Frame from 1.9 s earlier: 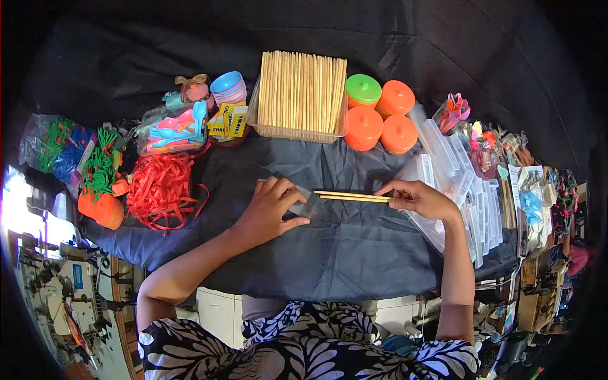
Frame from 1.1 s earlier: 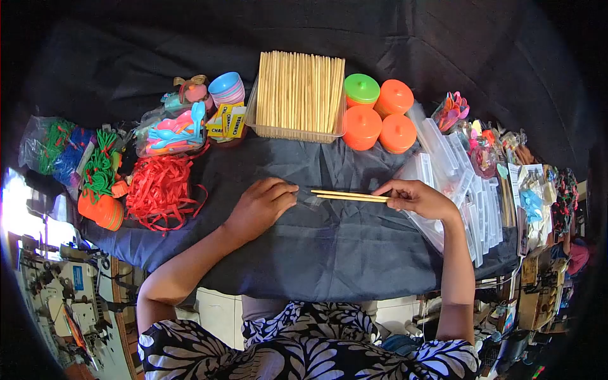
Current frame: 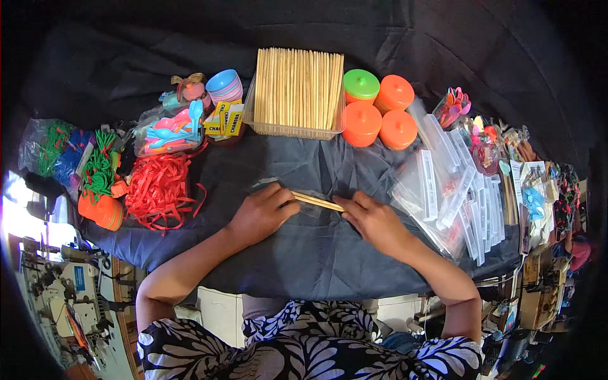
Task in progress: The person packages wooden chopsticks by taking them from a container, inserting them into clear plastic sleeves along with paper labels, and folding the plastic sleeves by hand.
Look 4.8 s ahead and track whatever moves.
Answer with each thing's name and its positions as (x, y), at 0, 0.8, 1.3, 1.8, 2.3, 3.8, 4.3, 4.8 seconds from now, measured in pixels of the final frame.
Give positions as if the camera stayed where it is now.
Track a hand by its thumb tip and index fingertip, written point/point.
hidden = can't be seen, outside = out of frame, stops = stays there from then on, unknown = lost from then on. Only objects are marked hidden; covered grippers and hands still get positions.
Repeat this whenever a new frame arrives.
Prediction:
pair of wooden chopsticks: (313, 200) (314, 202) (315, 209) (304, 203) (297, 197) (275, 186) stops
clear plastic sleeve: (291, 195) (294, 193) (299, 198) (291, 192) (294, 191) (275, 182) stops
left hand: (290, 214)/(294, 206) (288, 223)/(295, 220) (296, 233)/(301, 230) (295, 237)/(305, 232) stops
right hand: (345, 218)/(341, 205) (359, 233)/(356, 222) (365, 252)/(359, 238) (352, 247)/(343, 232) (335, 242)/(339, 233) (329, 229)/(326, 223) (243, 141)/(244, 127) (244, 132)/(242, 127)

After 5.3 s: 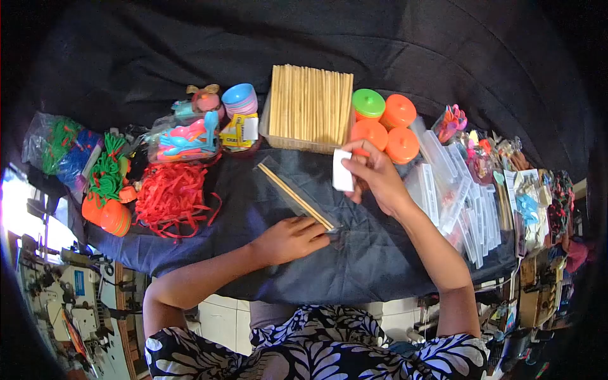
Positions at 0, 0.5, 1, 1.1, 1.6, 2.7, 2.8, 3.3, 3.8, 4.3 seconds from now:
yellow paper label with white back: (343, 170) (351, 237) (344, 242) (344, 243) (336, 239) (337, 232) (337, 231) (334, 230) (327, 226) (317, 214)
right hand: (344, 160)/(341, 154) (356, 242)/(348, 227) (353, 256)/(344, 238) (354, 259)/(344, 240) (362, 258)/(344, 243) (355, 253)/(345, 240) (354, 254)/(344, 243) (369, 246)/(356, 236) (359, 251)/(343, 237) (354, 244)/(333, 227)

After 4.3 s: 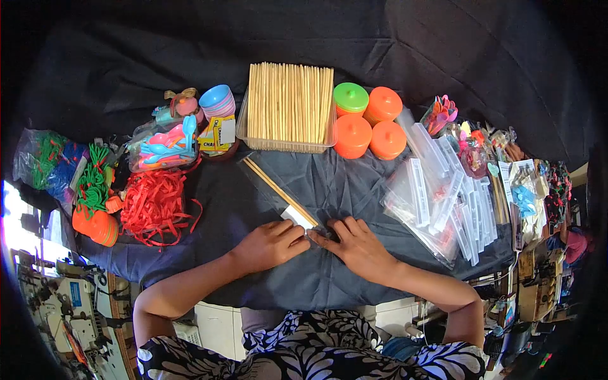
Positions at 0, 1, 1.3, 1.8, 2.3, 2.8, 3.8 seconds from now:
pair of wooden chopsticks: (280, 192) (280, 190) (281, 189) (298, 194) (292, 211) (290, 199) (328, 202)
clear plastic sleeve: (282, 192) (282, 191) (282, 190) (301, 194) (289, 202) (289, 193) (326, 200)
yellow paper label with white back: (297, 218) (294, 213) (294, 212) (293, 209) (289, 198) (290, 169) (349, 163)
left hand: (293, 247)/(299, 243) (294, 240)/(294, 236) (295, 240)/(297, 235) (296, 212)/(293, 203) (289, 160)/(294, 141) (285, 153)/(285, 133) (300, 169)/(297, 140)
right hand: (338, 247)/(314, 231) (329, 233)/(320, 222) (324, 231)/(324, 223) (325, 200)/(340, 188) (328, 160)/(321, 145) (321, 156)/(317, 145) (326, 152)/(337, 125)

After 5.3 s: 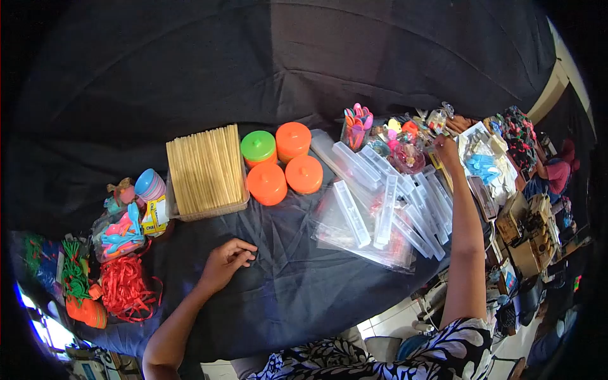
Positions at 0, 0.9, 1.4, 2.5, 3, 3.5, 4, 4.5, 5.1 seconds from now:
pair of wooden chopsticks: (440, 171) (450, 180) stops
clear plastic sleeve: (439, 169) (448, 179) stops
wooden chopstick: hidden hidden hidden (157, 159) (201, 290) (223, 289) (230, 290) (224, 292) (233, 286)
wooden chopstick: hidden hidden hidden (201, 138) (245, 267) (245, 277) (255, 274) (255, 274) (247, 278)
left hand: (249, 253)/(253, 250) (242, 255)/(247, 248) (190, 158)/(191, 149) (166, 124)/(161, 111) (207, 233)/(205, 222) (222, 239)/(219, 229) (224, 246)/(222, 233) (233, 283)/(249, 261) (241, 270)/(252, 266)
right hand: (437, 145)/(436, 143) (252, 137)/(241, 128) (214, 136)/(207, 124) (200, 106)/(204, 92) (223, 230)/(221, 217) (226, 239)/(225, 229) (257, 221)/(255, 215) (351, 175)/(357, 172) (358, 168)/(363, 164)

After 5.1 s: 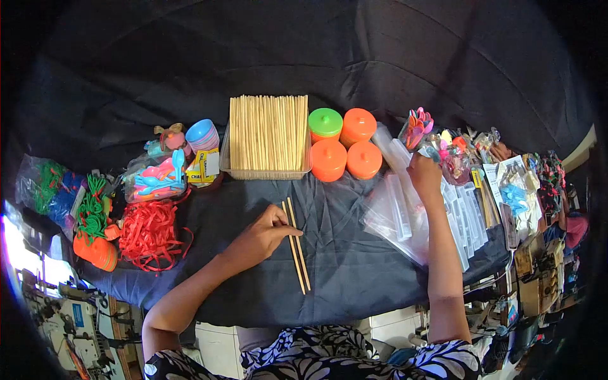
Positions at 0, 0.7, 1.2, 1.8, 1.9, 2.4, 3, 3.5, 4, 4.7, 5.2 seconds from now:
wooden chopstick: (294, 248) (280, 250) (280, 250) (280, 250) (280, 250) (280, 250) (263, 253) (316, 238) (323, 248) stops
wooden chopstick: (299, 244) (283, 249) (283, 249) (283, 249) (283, 249) (283, 249) (264, 252) (315, 237) (323, 246) stops
clear plastic sleeve: (410, 185) (285, 228) (262, 232) (262, 232) (264, 239) (272, 245) (256, 247) (269, 241) (274, 231) stops
left hand: (287, 238)/(300, 235) (264, 202)/(263, 179) (234, 205)/(237, 199) (229, 214)/(222, 208) (232, 202)/(225, 191) (284, 253)/(286, 243) (261, 247)/(255, 235) (271, 242)/(265, 233) (288, 246)/(284, 236) (289, 247)/(283, 243) (289, 250)/(282, 244)
right hand: (411, 167)/(416, 164) (317, 249)/(304, 236) (299, 260)/(285, 240) (297, 256)/(292, 254) (296, 253)/(296, 254) (294, 249)/(297, 253) (286, 239)/(278, 236) (361, 237)/(360, 232) (359, 256)/(357, 249) (354, 254)/(349, 248) (355, 256)/(348, 250)

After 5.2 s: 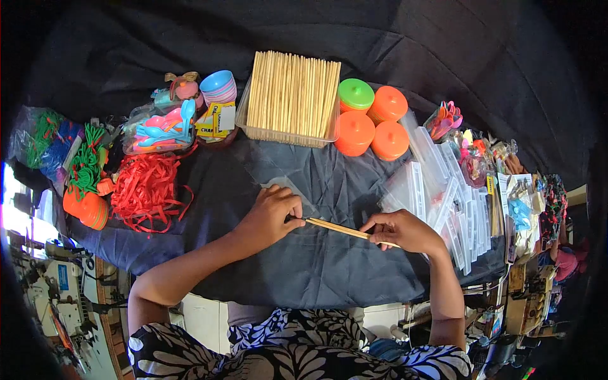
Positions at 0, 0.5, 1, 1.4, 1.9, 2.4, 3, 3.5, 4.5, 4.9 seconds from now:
wooden chopstick: (349, 233) (349, 233) (341, 228) (316, 222) (299, 215) (265, 188) (247, 187) (235, 187) (241, 183) (265, 186)
wooden chopstick: (350, 230) (350, 231) (342, 227) (320, 221) (303, 213) (270, 186) (253, 185) (242, 185) (247, 180) (270, 183)
clear plastic sleeve: (288, 198) (287, 198) (289, 198) (286, 190) (291, 194) (282, 185) (274, 182) (274, 180) (275, 179) (280, 182)
yellow paper label with white back: hidden hidden hidden hidden hidden hidden hidden (213, 116) (247, 97) (342, 201)
left hand: (301, 224)/(295, 216) (298, 220)/(294, 216) (310, 231)/(306, 224) (309, 231)/(306, 225) (311, 234)/(306, 228) (313, 237)/(308, 229) (312, 233)/(308, 224) (313, 234)/(307, 228) stops
right hand: (370, 240)/(363, 233) (370, 239)/(364, 233) (350, 236)/(346, 225) (348, 240)/(347, 220) (347, 261)/(345, 252) (322, 231)/(329, 220) (321, 229)/(325, 217) (231, 122)/(219, 103) (249, 93)/(249, 88) (349, 196)/(349, 188)

